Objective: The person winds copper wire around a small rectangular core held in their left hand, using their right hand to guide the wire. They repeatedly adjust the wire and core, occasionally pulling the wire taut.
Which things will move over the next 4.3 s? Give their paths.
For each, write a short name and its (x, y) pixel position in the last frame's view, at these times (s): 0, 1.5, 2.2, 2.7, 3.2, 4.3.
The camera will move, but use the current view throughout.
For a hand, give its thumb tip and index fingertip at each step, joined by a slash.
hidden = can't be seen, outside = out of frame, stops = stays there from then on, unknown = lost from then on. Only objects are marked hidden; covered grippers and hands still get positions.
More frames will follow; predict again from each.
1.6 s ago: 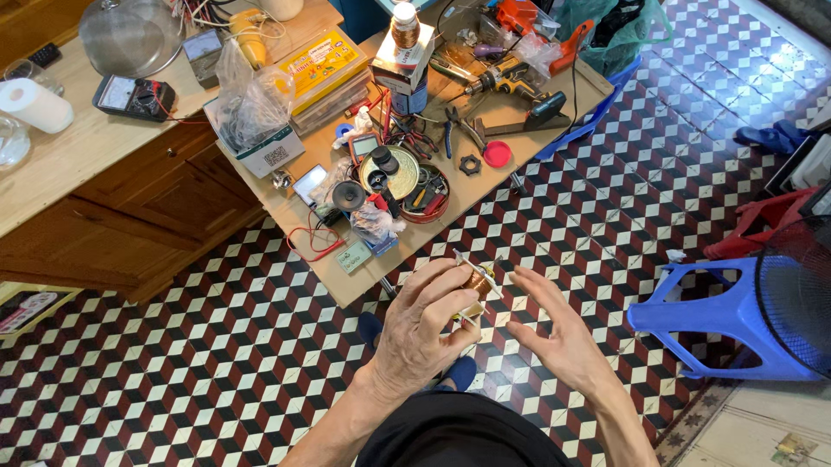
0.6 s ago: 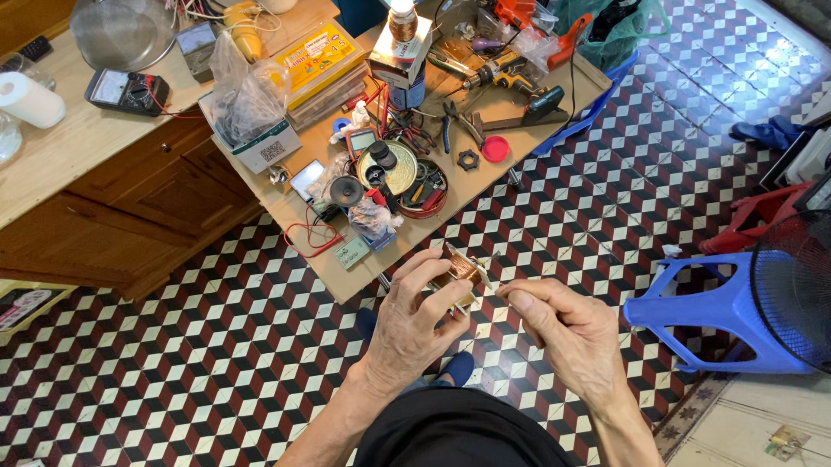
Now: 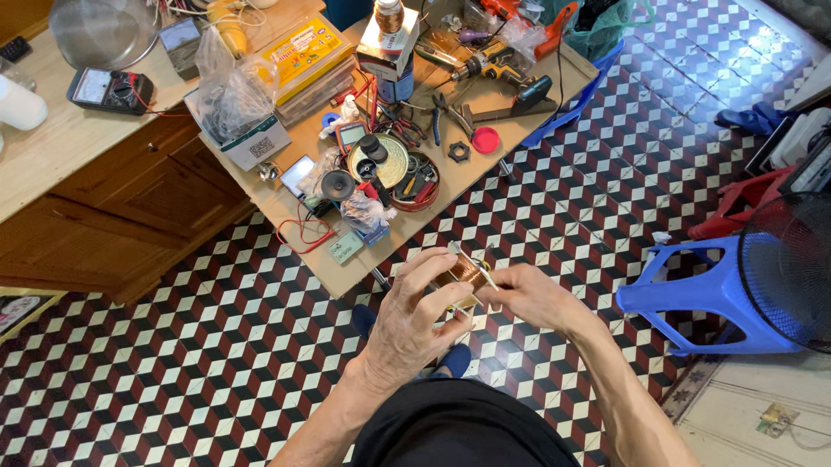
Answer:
small rectangular bobbin with copper winding: (467, 276) (466, 356) (375, 298) (335, 364) (263, 286) (232, 308)
thin copper wire strand: (478, 293) (484, 270) hidden hidden hidden hidden
left hand: (466, 311)/(463, 287) (473, 388)/(447, 346) (387, 320)/(372, 279) (317, 369)/(369, 333) (279, 298)/(257, 272) (217, 323)/(235, 284)
right hand: (488, 295)/(481, 301) (526, 241)/(514, 254) (636, 374)/(626, 389) (628, 350)/(618, 360) (570, 376)/(557, 380) (484, 432)/(483, 437)

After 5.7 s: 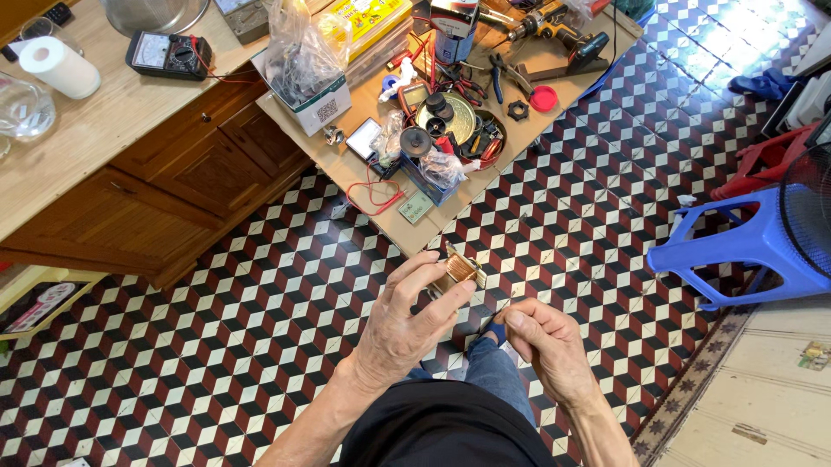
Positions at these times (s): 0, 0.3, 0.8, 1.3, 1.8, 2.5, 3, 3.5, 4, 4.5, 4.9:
small rectangular bobbin with copper winding: (454, 274) (458, 254) (489, 113) (483, 29) (439, 29) (426, 50) (429, 40) (436, 28) (451, 33) (456, 45) (454, 45)
thin copper wire strand: (499, 311) (496, 299) (523, 134) (494, 45) (437, 25) (437, 36) (451, 43) (460, 43) (466, 26) (470, 13) (469, 15)
left hand: (455, 305)/(470, 286) (466, 286)/(445, 231) (489, 119)/(473, 95) (461, 16)/(477, 24) (417, 19)/(440, 25) (408, 38)/(428, 57) (411, 29)/(430, 40) (418, 18)/(442, 30) (445, 40)/(447, 27) (450, 62)/(447, 30) (449, 64)/(445, 29)
right hand: (516, 313)/(498, 322) (517, 302)/(501, 304) (534, 139)/(520, 146) (506, 47)/(495, 56) (439, 27)/(437, 33) (443, 34)/(438, 46) (460, 37)/(452, 50) (468, 39)/(459, 51) (473, 20)/(468, 30) (474, 10)/(475, 14) (473, 17)/(474, 17)

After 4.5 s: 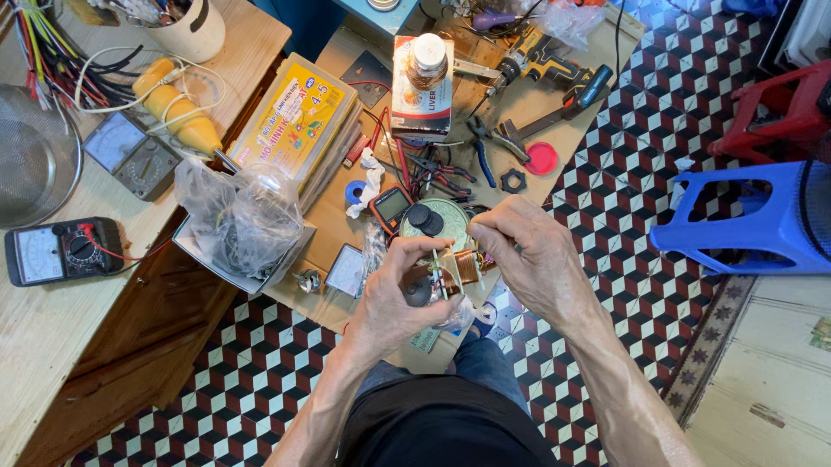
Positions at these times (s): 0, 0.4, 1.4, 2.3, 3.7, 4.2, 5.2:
small rectangular bobbin with copper winding: (457, 270) (454, 268) (437, 259) (458, 267) (504, 431) (511, 442) (494, 442)
thin copper wire strand: (470, 232) (473, 248) (470, 272) (497, 284) (538, 451) (519, 420) outside
left hand: (456, 302)/(439, 245) (454, 296)/(436, 247) (449, 292)/(415, 237) (475, 293)/(430, 245) outside/(476, 396) outside/(479, 396) outside/(467, 405)
right hand: (476, 233)/(476, 227) (480, 255)/(480, 247) (480, 282)/(474, 278) (504, 295)/(501, 290) (549, 455)/(549, 443) (527, 428)/(516, 431) outside

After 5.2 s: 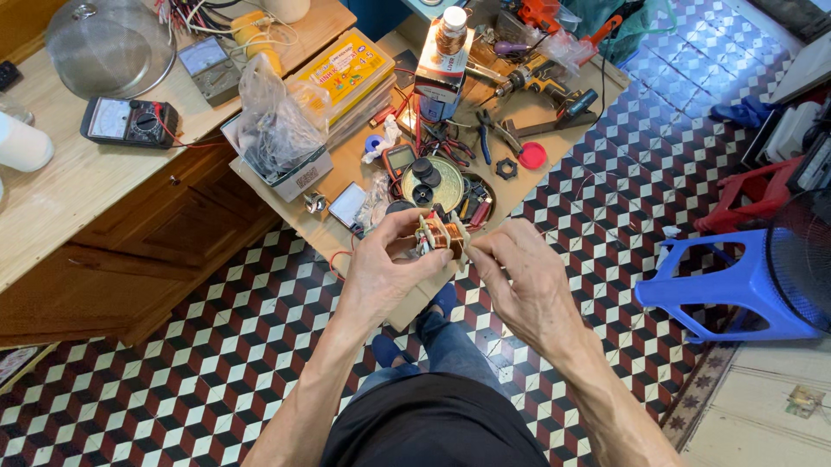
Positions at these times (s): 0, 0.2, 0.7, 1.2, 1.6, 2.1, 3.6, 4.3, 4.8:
small rectangular bobbin with copper winding: (443, 235) (442, 228) (455, 250) (443, 244) (445, 226) (449, 249) (441, 232) (441, 237) (446, 247)
thin copper wire strand: (467, 246) (469, 270) (474, 221) (470, 234) (463, 279) (464, 214) (463, 284) (468, 242) (455, 222)
right hand: (472, 256)/(476, 251) (476, 282)/(475, 280) (469, 227)/(462, 230) (477, 240)/(478, 237) (470, 286)/(465, 287) (474, 213)/(477, 213) (469, 294)/(467, 294) (476, 254)/(476, 250) (458, 224)/(453, 226)

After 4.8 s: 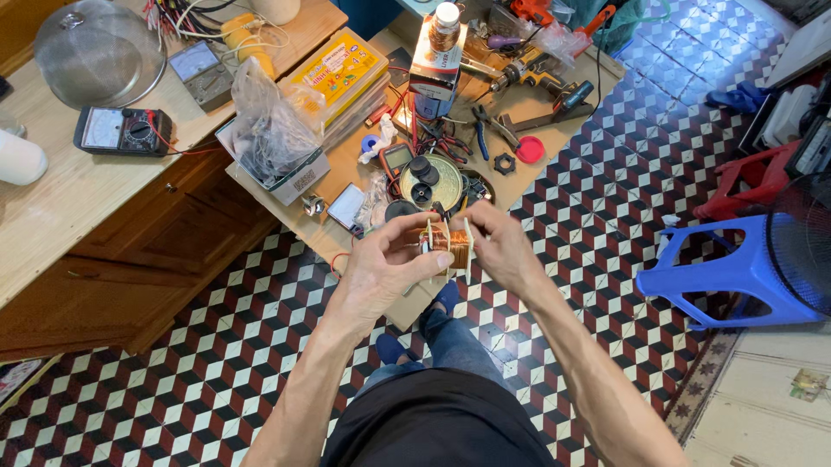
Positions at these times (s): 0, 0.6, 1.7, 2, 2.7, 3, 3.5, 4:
small rectangular bobbin with copper winding: (448, 246) (435, 232) (437, 237) (449, 253) (452, 249) (455, 240) (469, 267) (470, 276)
thin copper wire strand: (456, 221) (461, 265) (458, 272) (476, 251) (477, 255) (474, 283) (479, 232) (485, 229)
left hand: (444, 259)/(432, 220) (435, 243)/(422, 211) (437, 249)/(425, 215) (444, 267)/(435, 229) (456, 266)/(440, 224) (452, 248)/(440, 220) (464, 286)/(457, 242) (468, 293)/(461, 245)
right hand: (458, 222)/(454, 225) (468, 272)/(470, 271) (466, 279)/(469, 279) (466, 258)/(461, 262) (484, 263)/(485, 259) (482, 294)/(481, 294) (487, 232)/(487, 239) (495, 228)/(493, 228)

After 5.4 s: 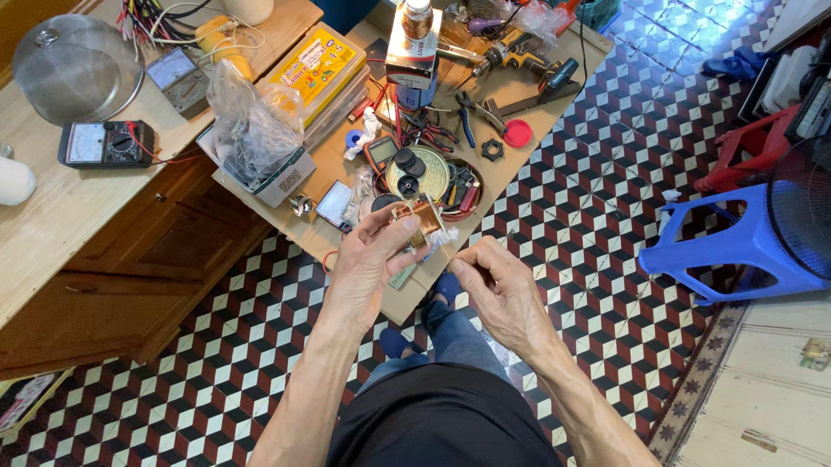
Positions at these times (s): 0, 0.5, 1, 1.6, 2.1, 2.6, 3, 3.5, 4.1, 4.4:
small rectangular bobbin with copper winding: (421, 222) (422, 230) (419, 245) (434, 232) (530, 229) (589, 218) (588, 208) (570, 171) (590, 120) (600, 122)
thin copper wire strand: (451, 261) (452, 237) (432, 225) (461, 261) (542, 227) (568, 191) (585, 172) (607, 183) (583, 131) (576, 87)
left hand: (408, 221)/(410, 207) (408, 232)/(408, 215) (420, 256)/(409, 224) (427, 238)/(418, 215) (525, 234)/(510, 206) (602, 239)/(563, 202) (602, 233)/(567, 193) (590, 190)/(549, 164) (605, 133)/(557, 110) (614, 136)/(572, 111)
right hand: (455, 265)/(454, 271) (450, 245)/(444, 251) (440, 234)/(444, 229) (465, 266)/(464, 273) (544, 230)/(541, 244) (575, 187)/(571, 194) (594, 169)/(591, 171) (616, 188)/(612, 190) (590, 141)/(586, 150) (584, 81)/(583, 90)

